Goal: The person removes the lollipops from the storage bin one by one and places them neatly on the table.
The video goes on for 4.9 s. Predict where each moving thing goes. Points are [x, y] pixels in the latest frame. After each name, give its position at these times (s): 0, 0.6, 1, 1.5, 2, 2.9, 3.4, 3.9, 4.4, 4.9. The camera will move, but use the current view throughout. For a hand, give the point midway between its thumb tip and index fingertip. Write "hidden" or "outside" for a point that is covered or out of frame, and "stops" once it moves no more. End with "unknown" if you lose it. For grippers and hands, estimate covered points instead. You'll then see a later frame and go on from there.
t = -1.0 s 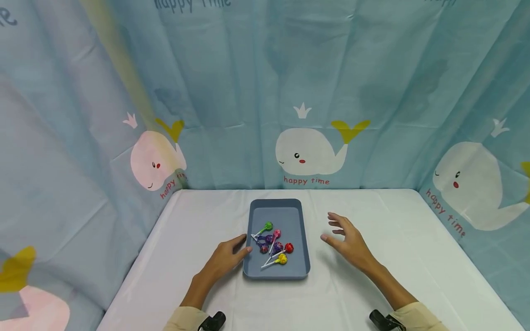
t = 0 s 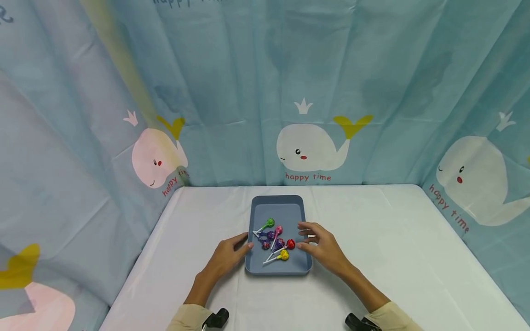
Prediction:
red lollipop: [290, 244] [290, 244] [290, 244] [288, 244] [286, 243] [304, 237] [322, 231] [336, 228] [345, 226] [349, 224]
right hand: [291, 236] [282, 240] [281, 241] [280, 245] [279, 247] [298, 239] [316, 233] [330, 230] [340, 227] [345, 225]

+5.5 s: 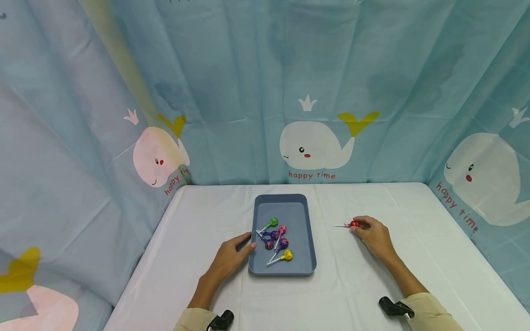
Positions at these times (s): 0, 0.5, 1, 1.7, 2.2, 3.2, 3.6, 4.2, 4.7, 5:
right hand: [350, 225] [351, 222] [345, 221] [326, 225] [315, 230] [293, 243] [284, 248] [278, 252] [278, 255] [278, 257]

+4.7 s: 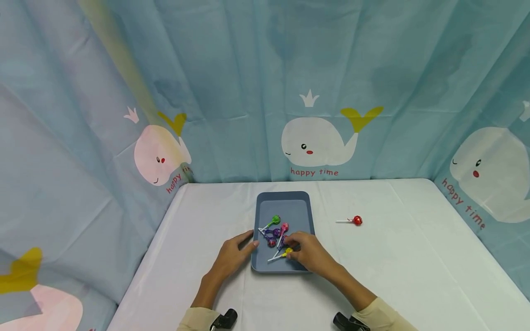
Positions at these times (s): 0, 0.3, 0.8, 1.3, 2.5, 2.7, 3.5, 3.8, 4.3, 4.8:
yellow lollipop: [289, 252] [289, 252] [287, 250] [291, 246] [316, 239] [321, 237] [338, 237] [344, 235] [353, 232] [359, 229]
right hand: [281, 253] [281, 255] [279, 255] [284, 250] [310, 240] [315, 238] [333, 238] [340, 235] [351, 232] [356, 231]

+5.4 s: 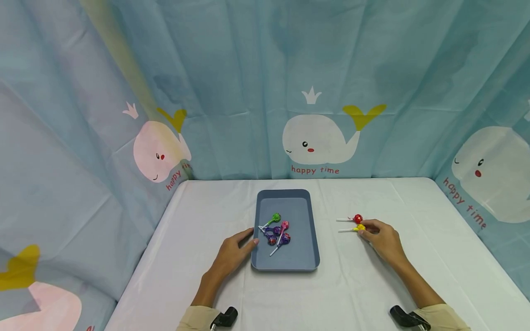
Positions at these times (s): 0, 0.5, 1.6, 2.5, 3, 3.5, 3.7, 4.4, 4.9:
right hand: [357, 230] [357, 230] [356, 221] [334, 220] [321, 223] [308, 225] [303, 226] [289, 231] [282, 232]

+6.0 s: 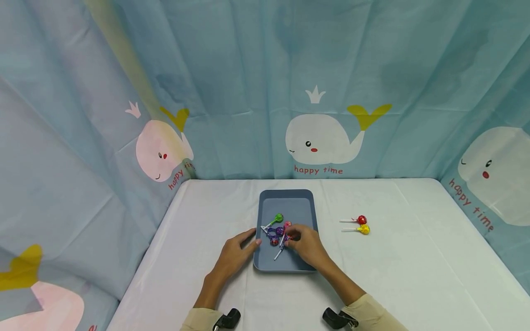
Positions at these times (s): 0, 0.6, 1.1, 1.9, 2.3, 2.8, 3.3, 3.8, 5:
purple lollipop: [288, 238] [288, 239] [288, 238] [301, 233] [313, 232] [326, 232] [340, 232] [352, 235] [367, 238]
right hand: [280, 241] [279, 241] [281, 238] [295, 235] [307, 233] [320, 233] [336, 232] [348, 236] [365, 240]

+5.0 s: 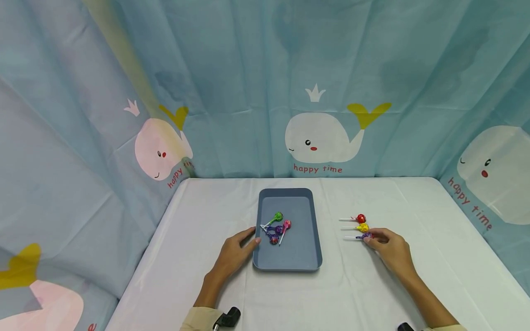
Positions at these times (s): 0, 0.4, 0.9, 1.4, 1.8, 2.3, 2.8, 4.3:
right hand: [364, 239] [364, 239] [364, 238] [364, 232] [356, 228] [342, 226] [325, 226] [290, 227]

